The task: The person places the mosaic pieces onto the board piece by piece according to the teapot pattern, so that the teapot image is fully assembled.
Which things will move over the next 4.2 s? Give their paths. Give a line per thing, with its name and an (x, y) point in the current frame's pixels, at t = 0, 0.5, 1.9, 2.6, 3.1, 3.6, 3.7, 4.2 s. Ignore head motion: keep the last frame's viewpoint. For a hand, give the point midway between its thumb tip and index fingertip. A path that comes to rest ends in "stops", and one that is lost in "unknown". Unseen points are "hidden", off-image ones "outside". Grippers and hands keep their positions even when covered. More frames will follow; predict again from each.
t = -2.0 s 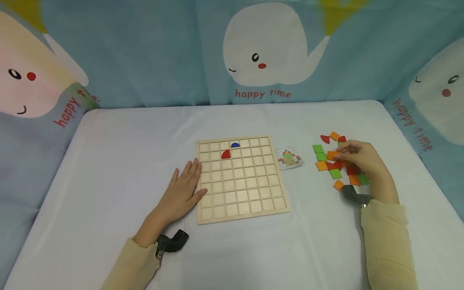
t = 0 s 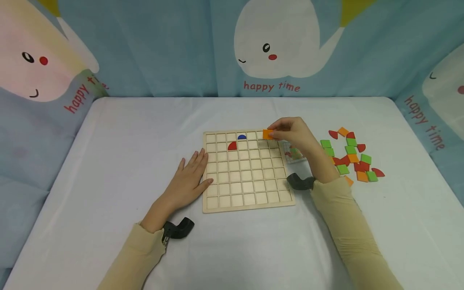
orange square tile: (268, 135) (252, 138) (242, 145) stops
right hand: (266, 132) (250, 135) (239, 134) (237, 134) (229, 141) (229, 141) (230, 140) (260, 131)

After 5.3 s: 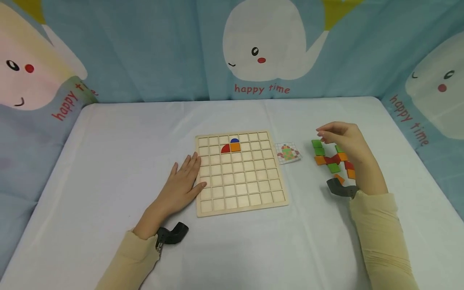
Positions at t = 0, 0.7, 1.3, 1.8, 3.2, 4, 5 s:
red quarter-circle tile: (350, 146) (350, 146) (350, 146) (350, 145) (350, 145) (351, 141) (337, 129)
right hand: (315, 132) (346, 133) (352, 141) (352, 143) (347, 143) (351, 137) (338, 124)

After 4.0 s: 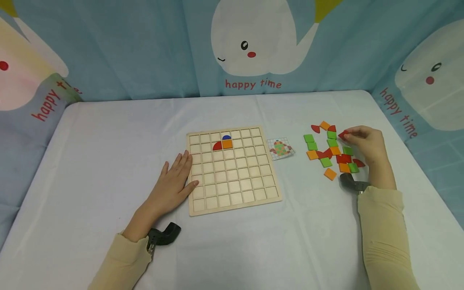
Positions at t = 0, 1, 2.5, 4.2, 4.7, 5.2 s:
red quarter-circle tile: (343, 135) (329, 124) (252, 124) (237, 144) stops
right hand: (343, 131) (330, 118) (249, 121) (233, 141) (241, 138) (265, 135)

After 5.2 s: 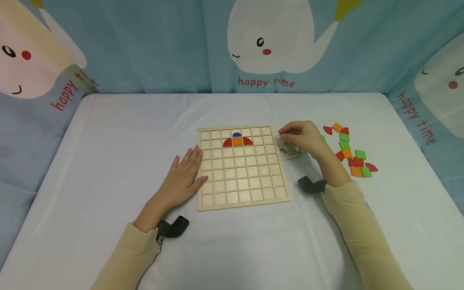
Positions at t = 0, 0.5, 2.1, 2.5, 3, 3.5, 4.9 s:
green square tile: (323, 139) hidden (320, 139) (320, 139) (322, 139) (324, 136) (307, 129)
right hand: (276, 134) (293, 133) (318, 137) (319, 138) (319, 139) (321, 136) (305, 128)

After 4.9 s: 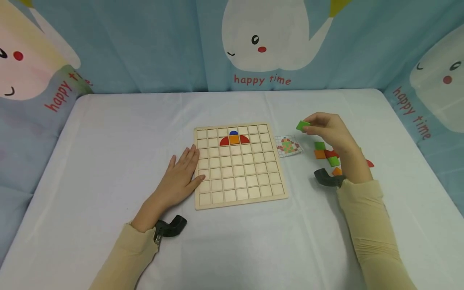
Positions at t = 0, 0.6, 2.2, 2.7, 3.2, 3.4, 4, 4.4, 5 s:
green square tile: (303, 126) (269, 125) (224, 150) stops
right hand: (301, 125) (266, 125) (220, 148) (224, 148) (224, 147) (225, 148) (227, 147) (252, 145) (289, 139)

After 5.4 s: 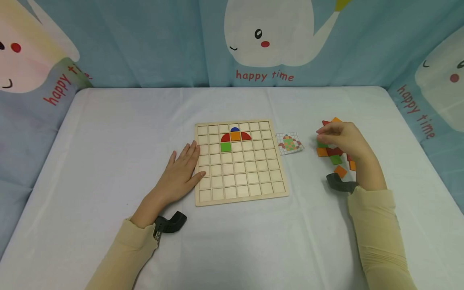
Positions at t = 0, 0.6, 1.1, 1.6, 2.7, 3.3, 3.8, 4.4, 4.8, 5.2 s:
green square tile: (322, 144) (322, 144) (322, 144) (323, 143) (322, 143) (321, 141) (320, 141) (321, 142) (316, 131) (292, 126)
right hand: (315, 135) (323, 139) (321, 143) (321, 141) (318, 135) (319, 135) (320, 143) (321, 142) (316, 132) (290, 127)

